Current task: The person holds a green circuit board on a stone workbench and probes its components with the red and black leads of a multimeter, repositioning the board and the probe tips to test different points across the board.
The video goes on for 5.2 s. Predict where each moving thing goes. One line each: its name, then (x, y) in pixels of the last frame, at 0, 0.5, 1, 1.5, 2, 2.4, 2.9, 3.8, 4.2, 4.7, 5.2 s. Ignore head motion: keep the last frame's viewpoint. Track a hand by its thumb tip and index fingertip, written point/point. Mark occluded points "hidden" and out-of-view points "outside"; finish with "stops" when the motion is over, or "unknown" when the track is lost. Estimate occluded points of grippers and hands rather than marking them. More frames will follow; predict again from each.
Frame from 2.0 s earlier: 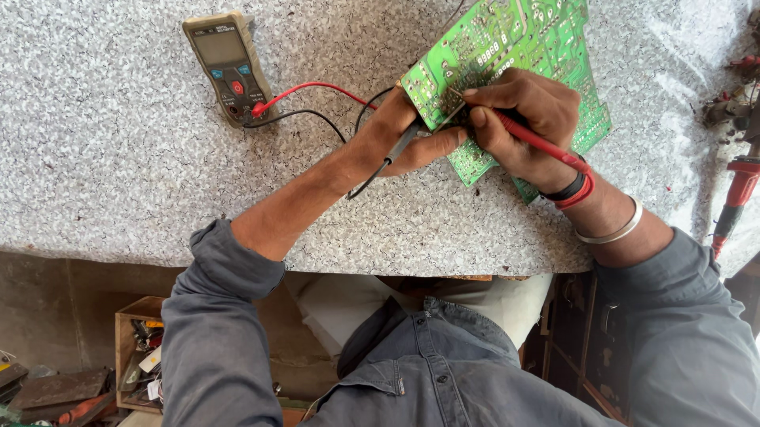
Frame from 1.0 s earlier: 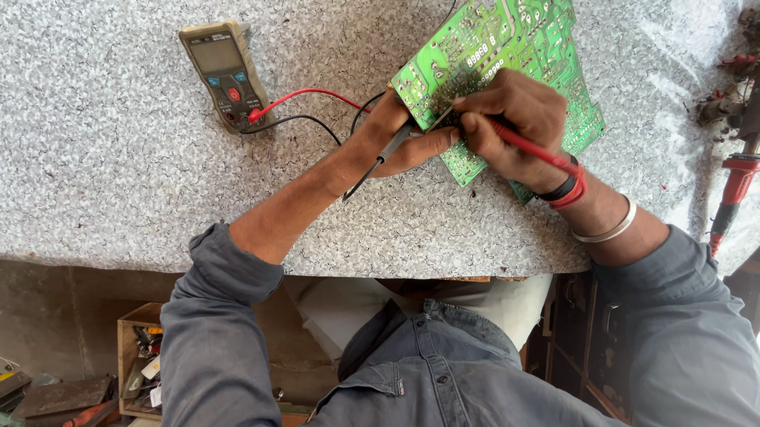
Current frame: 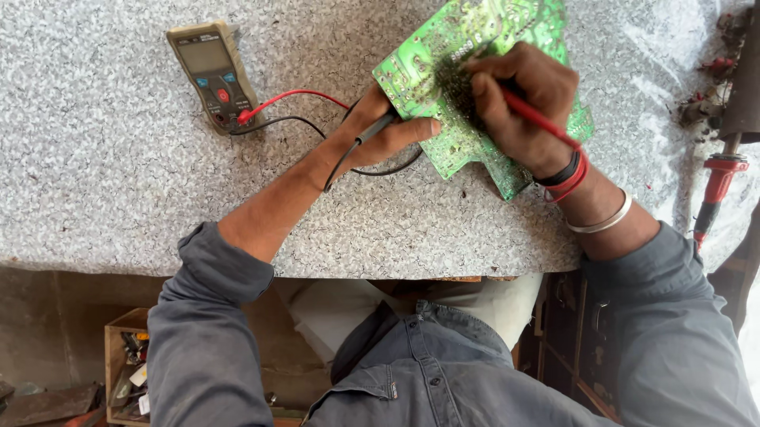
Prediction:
green circuit board: (489, 76) (491, 76) (494, 92) (497, 97) stops
red multimeter probe: (525, 109) (523, 105) (518, 124) (516, 126) (513, 127) (511, 127) (504, 134) (497, 155) (506, 127) (508, 135) (508, 134)
black multimeter probe: (376, 127) (381, 131) (386, 156) (391, 160) (389, 159) (387, 160) (386, 158) stops
left hand: (437, 131)/(440, 93) (439, 131)/(443, 94) (447, 152)/(453, 109) (449, 156)/(458, 116) (447, 156)/(456, 118) (445, 155)/(454, 121) (445, 152)/(452, 117) (447, 153)/(455, 108) (445, 150)/(451, 108) (447, 150)/(452, 119) (445, 152)/(451, 115)
right hand: (476, 75)/(479, 77) (473, 86)/(484, 80) (464, 109)/(477, 95) (461, 113)/(476, 102) (456, 113)/(469, 99) (454, 114)/(467, 101) (448, 120)/(458, 108) (449, 117)/(460, 110) (450, 109)/(462, 101) (457, 110)/(465, 106) (454, 113)/(463, 108)

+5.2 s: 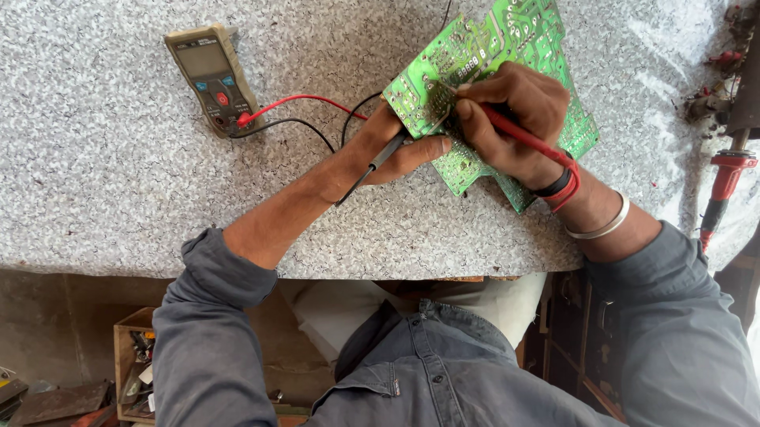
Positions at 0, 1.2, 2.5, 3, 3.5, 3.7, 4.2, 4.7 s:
green circuit board: (495, 95) (493, 82) (513, 87) stops
red multimeter probe: (512, 129) (504, 110) (523, 110) (513, 108) stops
black multimeter probe: (388, 149) (387, 121) (397, 114) (400, 126) stops
left hand: (448, 149)/(454, 111) (442, 123)/(455, 82) (431, 66)/(429, 50) (428, 70)/(421, 56) stops
right hand: (457, 109)/(466, 104) (450, 88)/(456, 79) (478, 84)/(476, 77) (470, 87)/(465, 78) stops

